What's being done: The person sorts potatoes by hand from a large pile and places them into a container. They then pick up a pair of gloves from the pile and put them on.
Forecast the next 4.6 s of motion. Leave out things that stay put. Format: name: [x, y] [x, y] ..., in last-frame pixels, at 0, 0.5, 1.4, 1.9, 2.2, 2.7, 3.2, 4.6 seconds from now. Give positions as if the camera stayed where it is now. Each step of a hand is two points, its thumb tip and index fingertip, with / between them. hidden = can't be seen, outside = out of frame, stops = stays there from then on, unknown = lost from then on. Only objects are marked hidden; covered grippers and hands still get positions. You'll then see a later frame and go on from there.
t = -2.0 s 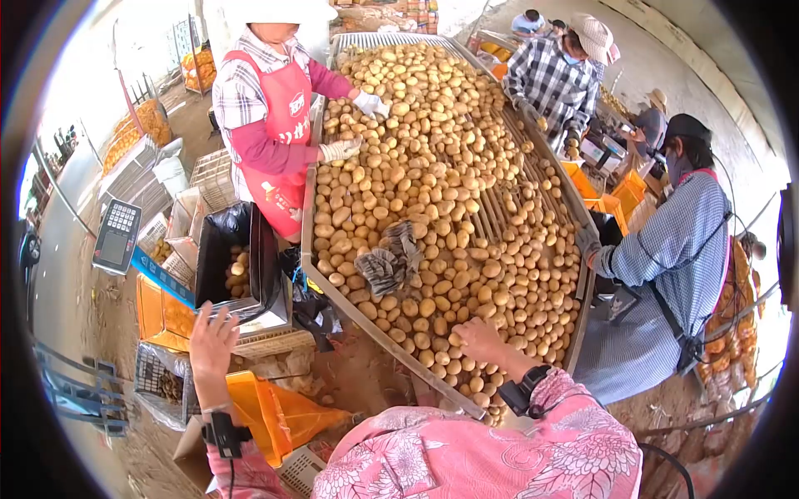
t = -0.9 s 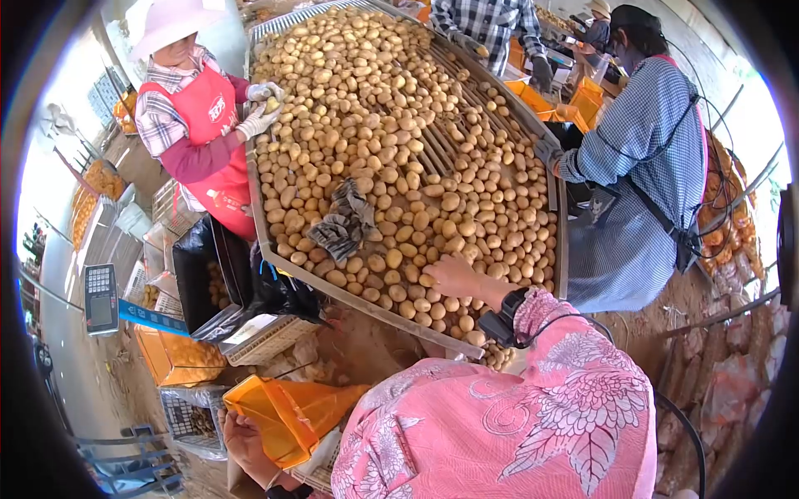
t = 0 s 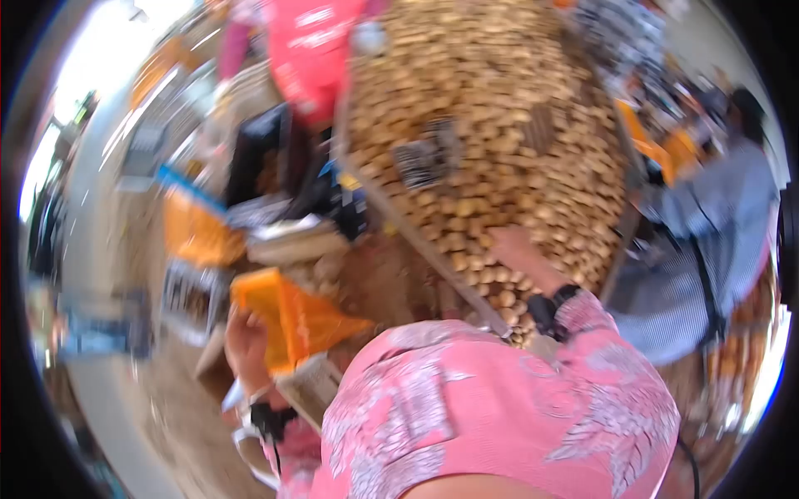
left hand: [237, 309]/[236, 305] [215, 318]/[214, 313] [215, 339]/[212, 335] [215, 349]/[211, 345] stops
right hand: [496, 248]/[492, 234] [486, 245]/[488, 229] [489, 248]/[492, 232] [504, 230]/[503, 228] [509, 227]/[516, 232] [511, 235]/[514, 240] stops

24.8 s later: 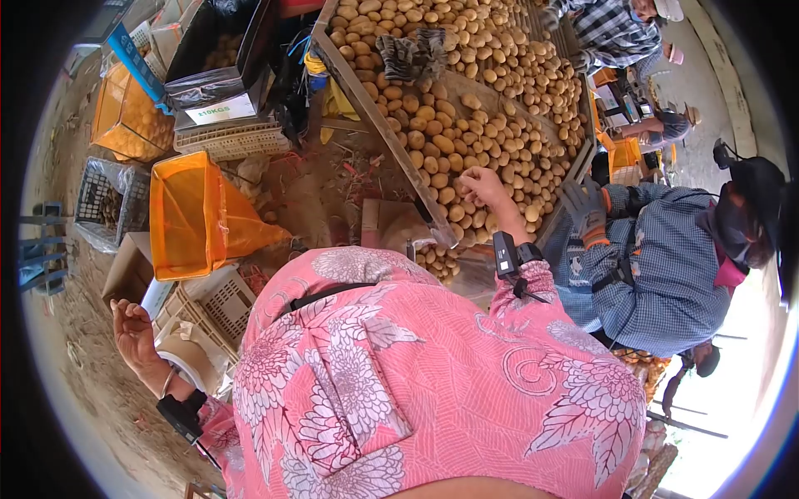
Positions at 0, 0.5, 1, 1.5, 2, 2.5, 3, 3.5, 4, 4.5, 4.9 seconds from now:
right hand: [461, 178]/[462, 180] [462, 179]/[463, 183] [465, 180]/[465, 184] [465, 177]/[465, 182] [465, 174]/[466, 178] [469, 173]/[470, 177] [469, 171]/[471, 175] [468, 168]/[468, 172] [466, 166]/[468, 171] [468, 165]/[469, 170] [469, 160]/[470, 166]

